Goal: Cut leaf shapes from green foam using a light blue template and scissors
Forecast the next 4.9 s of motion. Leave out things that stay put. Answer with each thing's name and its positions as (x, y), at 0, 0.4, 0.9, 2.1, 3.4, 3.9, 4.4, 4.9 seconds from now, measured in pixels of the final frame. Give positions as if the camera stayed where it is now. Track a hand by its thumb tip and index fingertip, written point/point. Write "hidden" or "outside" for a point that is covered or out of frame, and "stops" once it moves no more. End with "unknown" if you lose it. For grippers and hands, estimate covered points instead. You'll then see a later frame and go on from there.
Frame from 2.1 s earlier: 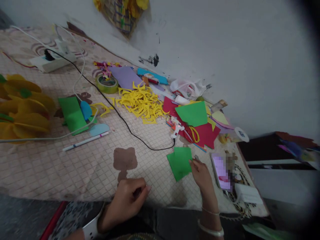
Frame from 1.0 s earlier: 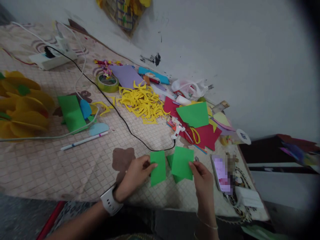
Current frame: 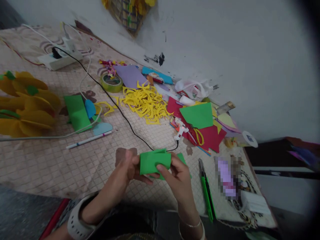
green foam rectangle: (155, 162) (152, 164) (151, 166) (152, 167) (153, 168) (153, 168) (150, 159) (153, 155)
left hand: (137, 150)/(156, 164) (156, 164)/(159, 175) (150, 161)/(148, 171) (149, 159)/(146, 173) (151, 161)/(145, 178) (151, 160)/(145, 177) (152, 158)/(149, 159) (154, 157)/(151, 158)
right hand: (155, 165)/(157, 171) (160, 160)/(165, 166) (160, 157)/(164, 166) (160, 156)/(166, 166) (161, 158)/(166, 167) (162, 158)/(166, 165) (154, 159)/(157, 161) (160, 156)/(161, 159)

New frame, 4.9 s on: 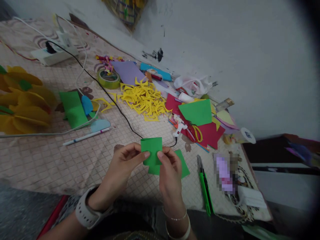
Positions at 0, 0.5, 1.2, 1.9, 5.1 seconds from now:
green foam rectangle: (151, 151) (157, 152) (156, 154) (156, 165) (121, 157)
light blue leaf template: (100, 125) (100, 125) (100, 125) (100, 125) (112, 128)
left hand: (152, 153)/(148, 154) (152, 151)/(149, 151) (148, 145)/(144, 147) (150, 160)/(149, 165) (113, 134)/(110, 132)
right hand: (158, 152)/(159, 155) (162, 152)/(163, 156) (161, 154)/(163, 158) (152, 158)/(154, 150) unknown

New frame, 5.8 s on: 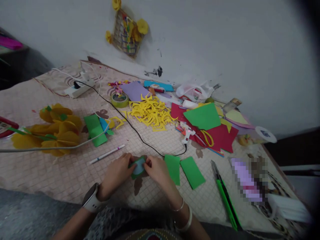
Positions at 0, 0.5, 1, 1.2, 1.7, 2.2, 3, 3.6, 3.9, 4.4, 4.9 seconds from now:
green foam rectangle: (138, 167) (149, 172) (157, 172) (158, 172) (159, 172) (159, 171) (159, 170) (157, 170) (154, 167) (158, 169) (160, 174)
light blue leaf template: (139, 166) (147, 169) (156, 169) (157, 168) (158, 168) (159, 167) (158, 166) (156, 167) (154, 165) (155, 169) (160, 180)
left hand: (137, 165)/(136, 159) (146, 162)/(143, 163) (153, 162)/(151, 166) (154, 161)/(153, 165) (154, 160)/(153, 167) (154, 161)/(153, 165) (154, 160)/(153, 166) (156, 161)/(156, 165) (154, 159)/(153, 166) (153, 170)/(151, 176) (162, 180)/(161, 185)
right hand: (143, 162)/(145, 165) (152, 160)/(152, 162) (161, 159)/(163, 163) (163, 159)/(165, 163) (164, 161)/(166, 164) (164, 161)/(166, 164) (164, 160)/(166, 163) (161, 160)/(163, 164) (157, 165)/(158, 164) (157, 166)/(162, 169) (161, 178)/(166, 178)

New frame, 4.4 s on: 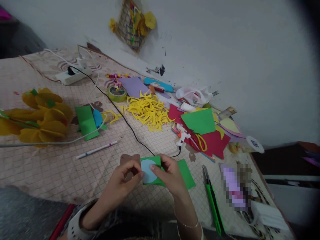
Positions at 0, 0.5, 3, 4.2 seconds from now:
green foam rectangle: (151, 170) (152, 176) (229, 199) (169, 113)
light blue leaf template: (148, 171) (151, 183) hidden (168, 115)
red and yellow handled scissors: (199, 141) (199, 141) (271, 116) (212, 70)
left hand: (145, 171)/(142, 177) (154, 182)/(152, 187) (180, 204)/(189, 202) (176, 118)/(173, 119)
right hand: (150, 167)/(154, 170) (153, 179)/(157, 180) (260, 119)/(250, 131) (174, 117)/(177, 114)

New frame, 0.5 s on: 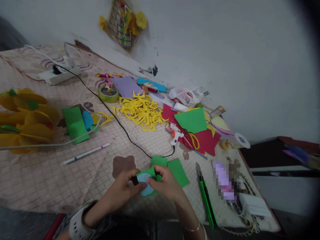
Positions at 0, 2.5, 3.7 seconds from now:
green foam rectangle: (146, 177) (217, 195) (162, 114)
light blue leaf template: (146, 184) hidden (160, 116)
red and yellow handled scissors: (193, 139) (253, 115) (192, 115)
left hand: (148, 183)/(146, 188) (172, 203)/(180, 201) (168, 119)/(166, 119)
right hand: (147, 180)/(151, 181) (244, 117)/(237, 128) (167, 117)/(170, 115)

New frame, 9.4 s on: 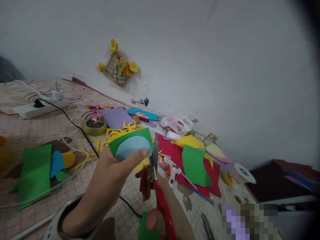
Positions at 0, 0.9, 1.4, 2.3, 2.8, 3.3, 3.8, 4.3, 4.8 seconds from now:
green foam rectangle: (131, 144) (132, 145) (131, 145) (131, 145) (130, 144) (129, 144) (129, 144) (126, 143) (153, 165)
light blue leaf template: (134, 148) (134, 149) (133, 148) (133, 148) (132, 148) (132, 147) (131, 147) (129, 146) (153, 168)
red and yellow handled scissors: (154, 173) (155, 172) (155, 172) (156, 171) (155, 170) (156, 170) (156, 169) (157, 169) (205, 163)
left hand: (150, 145)/(147, 145) (149, 147)/(145, 148) (150, 146)/(143, 150) (150, 146)/(145, 145) (150, 145)/(145, 145) (150, 146)/(144, 146) (149, 149)/(145, 141) (149, 149)/(143, 145) (167, 173)/(168, 172)
right hand: outside/(138, 181) (149, 233)/(140, 181) (153, 228)/(141, 182) (156, 225)/(144, 188) (155, 221)/(147, 191) (153, 218)/(148, 192) (155, 215)/(151, 193) (160, 218)/(150, 190) (179, 181)/(180, 175)

